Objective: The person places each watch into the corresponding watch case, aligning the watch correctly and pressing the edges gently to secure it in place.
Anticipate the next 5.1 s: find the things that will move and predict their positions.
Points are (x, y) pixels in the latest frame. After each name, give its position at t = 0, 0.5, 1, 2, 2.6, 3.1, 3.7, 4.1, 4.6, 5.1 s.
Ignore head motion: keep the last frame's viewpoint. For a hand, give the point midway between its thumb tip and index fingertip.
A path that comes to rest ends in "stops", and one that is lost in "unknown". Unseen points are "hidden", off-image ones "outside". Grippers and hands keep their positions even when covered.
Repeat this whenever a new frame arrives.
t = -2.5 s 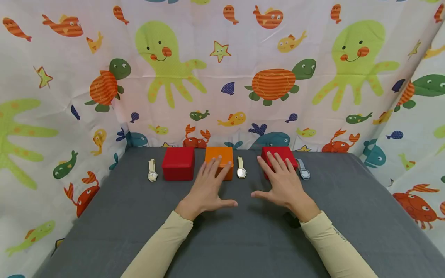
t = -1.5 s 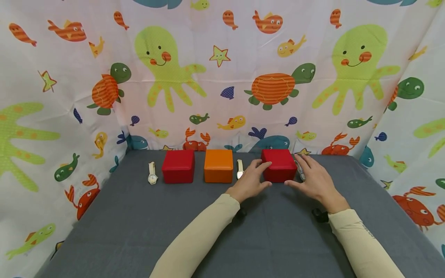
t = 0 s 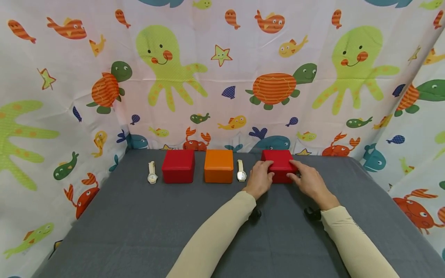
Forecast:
red watch case: (280, 167) (280, 170) (278, 176) (278, 178) (277, 176) stops
left hand: (274, 167) (273, 170) (271, 177) (267, 183) stops
right hand: (290, 168) (289, 172) (288, 179) (288, 177) (287, 178) (283, 181) (284, 184) (285, 183) (286, 174) (286, 165)

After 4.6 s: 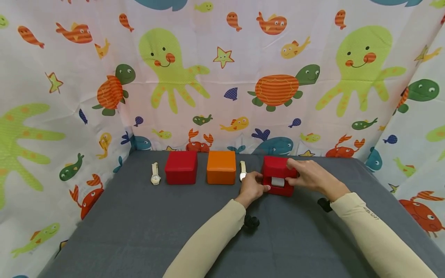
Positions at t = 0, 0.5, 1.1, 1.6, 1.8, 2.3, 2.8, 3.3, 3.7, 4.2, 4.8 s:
left hand: (268, 181) (267, 182) (268, 182) (268, 182) (268, 182) (268, 182) (269, 179) (276, 176) stops
right hand: (289, 176) (289, 166) (291, 153) (290, 146) (290, 146) (291, 145) (301, 154) (309, 166) (309, 171) (307, 176) (307, 175)

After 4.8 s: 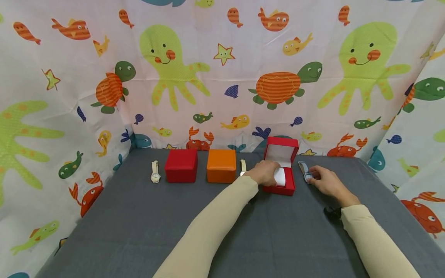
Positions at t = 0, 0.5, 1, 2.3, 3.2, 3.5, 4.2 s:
blue-gray wristwatch: (307, 175) (306, 175) (307, 177) (290, 176) (282, 183) (280, 178) (281, 174)
right hand: (308, 174) (308, 174) (308, 175) (292, 174) (285, 178) (281, 179) (283, 176)

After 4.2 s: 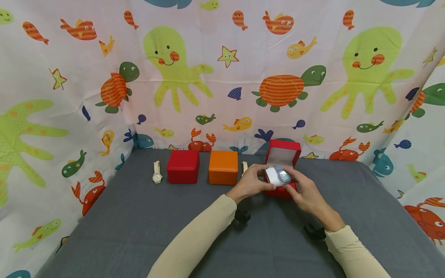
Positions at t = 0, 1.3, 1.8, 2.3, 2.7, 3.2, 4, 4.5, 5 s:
blue-gray wristwatch: (283, 175) (281, 175) (282, 185) (282, 186) (282, 184) (281, 184) (280, 187) stops
white watch cushion: (275, 177) (272, 175) (274, 182) (274, 182) (274, 182) (275, 183) stops
left hand: (273, 176) (271, 174) (273, 179) (272, 180) (273, 180) (273, 181) stops
right hand: (285, 178) (287, 176) (285, 181) (284, 182) (284, 181) (283, 182) (282, 186) (280, 187) (278, 185)

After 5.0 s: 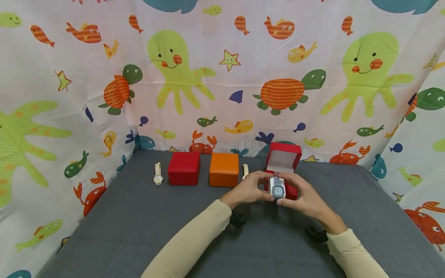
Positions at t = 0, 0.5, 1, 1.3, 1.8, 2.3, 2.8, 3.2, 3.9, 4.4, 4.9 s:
blue-gray wristwatch: (277, 190) (277, 187) (278, 188) (279, 187) (279, 182) (281, 181) stops
right hand: (279, 187) (278, 188) (279, 186) (280, 184) (284, 183) (284, 182) (285, 183) stops

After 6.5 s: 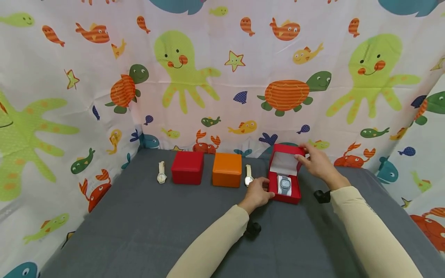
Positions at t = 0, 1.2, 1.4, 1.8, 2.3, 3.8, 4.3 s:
red watch case: (285, 176) (286, 182) (286, 182) (285, 182) (285, 183) (286, 183) (294, 179)
left hand: (273, 187) (273, 187) (273, 187) (273, 187) (273, 187) (275, 181) (283, 178)
right hand: (297, 151) (296, 174) (296, 179) (293, 186) (292, 189) (301, 186) (309, 182)

